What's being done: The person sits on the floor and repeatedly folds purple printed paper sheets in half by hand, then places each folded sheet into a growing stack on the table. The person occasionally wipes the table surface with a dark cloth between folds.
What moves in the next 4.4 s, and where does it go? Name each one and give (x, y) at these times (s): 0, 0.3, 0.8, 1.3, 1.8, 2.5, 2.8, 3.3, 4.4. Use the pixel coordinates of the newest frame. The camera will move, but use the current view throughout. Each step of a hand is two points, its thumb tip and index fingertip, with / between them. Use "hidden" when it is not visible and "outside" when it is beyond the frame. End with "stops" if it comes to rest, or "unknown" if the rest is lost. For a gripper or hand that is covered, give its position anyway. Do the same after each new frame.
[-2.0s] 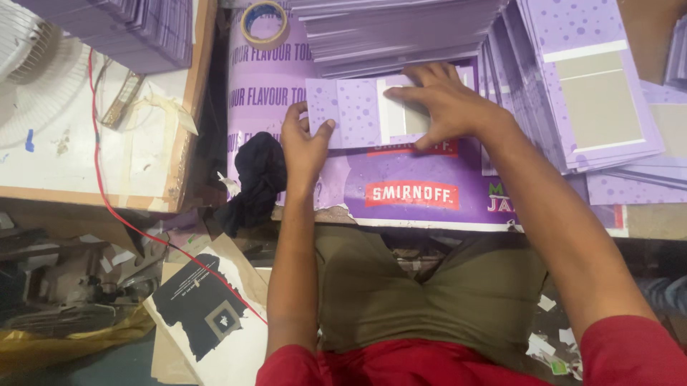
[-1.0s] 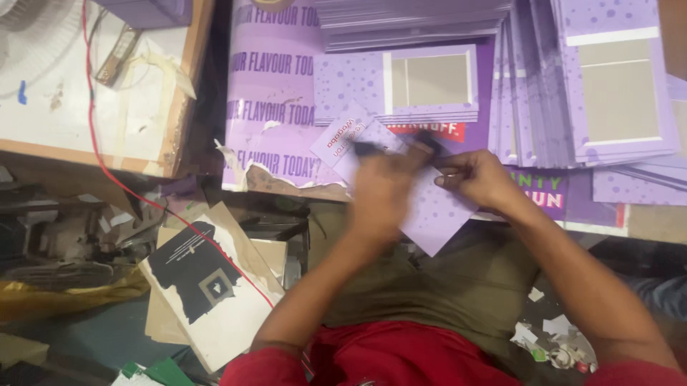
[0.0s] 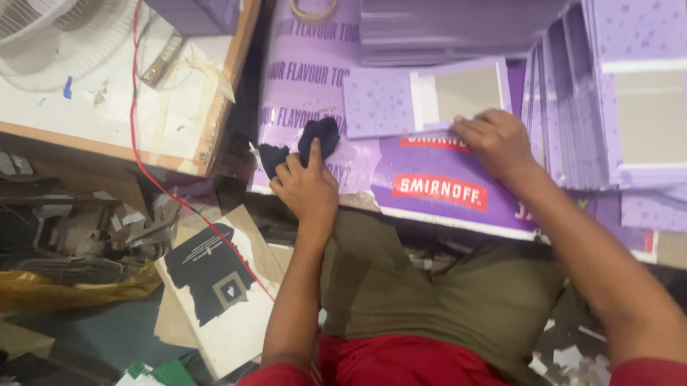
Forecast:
purple dotted paper sheet: (649, 73) (649, 73) (649, 73) (649, 73) (649, 73) (637, 117) (676, 111) outside outside
right hand: (458, 124)/(452, 121) (460, 132)/(452, 125) (423, 145)/(425, 98) (391, 140)/(381, 77) (398, 135)/(394, 75) (595, 117)/(623, 108) (628, 112)/(675, 91) (647, 100)/outside outside

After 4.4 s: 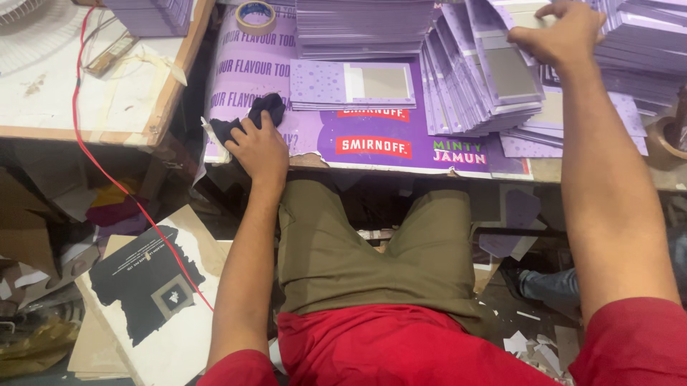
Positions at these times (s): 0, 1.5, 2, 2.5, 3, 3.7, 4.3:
dark cloth: (251, 118) (357, 113) (315, 123) (257, 122) (326, 130) (256, 120) (256, 120)
purple dotted paper sheet: (528, 15) (358, 116) (367, 140) (364, 121) (345, 131) (352, 123) (365, 119)
left hand: (270, 129)/(261, 112) (377, 125)/(374, 99) (328, 121)/(324, 109) (264, 125)/(252, 117) (338, 135)/(336, 114) (327, 128)/(290, 106) (330, 127)/(326, 119)
right hand: (522, 36)/(544, 13) (409, 132)/(407, 129) (410, 150)/(404, 150) (413, 144)/(408, 137) (405, 154)/(394, 147) (401, 160)/(384, 145) (365, 142)/(358, 132)

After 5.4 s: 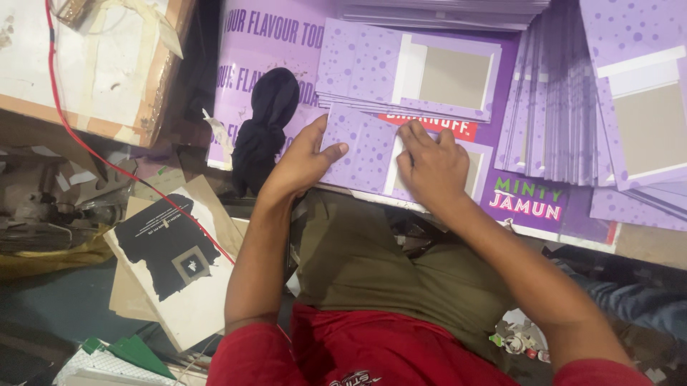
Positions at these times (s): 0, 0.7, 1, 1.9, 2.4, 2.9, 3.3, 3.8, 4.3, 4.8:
purple dotted paper sheet: (399, 159) (405, 155) (405, 159) (394, 164) (395, 162) (395, 164) (395, 162) (392, 163) (399, 136) (407, 77)
left hand: (346, 149)/(348, 115) (347, 141)/(344, 121) (356, 148)/(346, 134) (335, 148)/(312, 149) (335, 148)/(314, 151) (335, 148)/(314, 150) (335, 146)/(314, 149) (334, 149)/(314, 151) (339, 111)/(332, 86) (353, 68)/(323, 52)
right hand: (405, 153)/(403, 129) (377, 185)/(365, 165) (375, 188)/(363, 167) (352, 169)/(346, 149) (354, 183)/(345, 171) (359, 141)/(354, 121) (356, 146)/(351, 123) (366, 145)/(363, 117) (431, 193)/(444, 115) (464, 91)/(526, 70)

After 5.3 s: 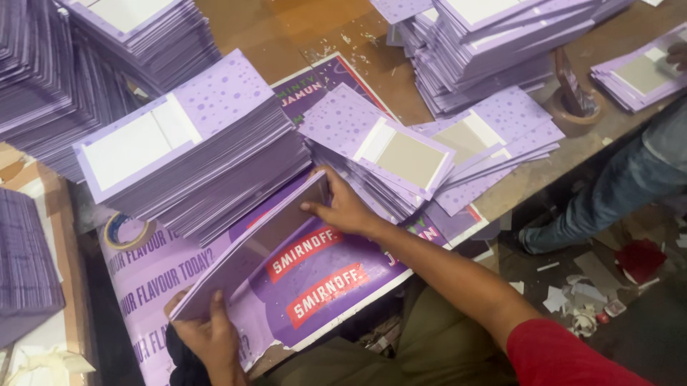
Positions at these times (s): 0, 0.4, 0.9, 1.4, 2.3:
purple dotted paper sheet: (255, 249) (253, 245) (258, 240) (255, 234) (255, 234)
left hand: (219, 291)/(189, 286) (222, 283)/(198, 277) (226, 270)/(194, 277) (217, 269)/(175, 277) (215, 272)/(175, 283)
right hand: (302, 209)/(309, 174) (306, 214)/(318, 191) (301, 211)/(314, 200) (359, 184)/(379, 110) (367, 172)/(396, 114)

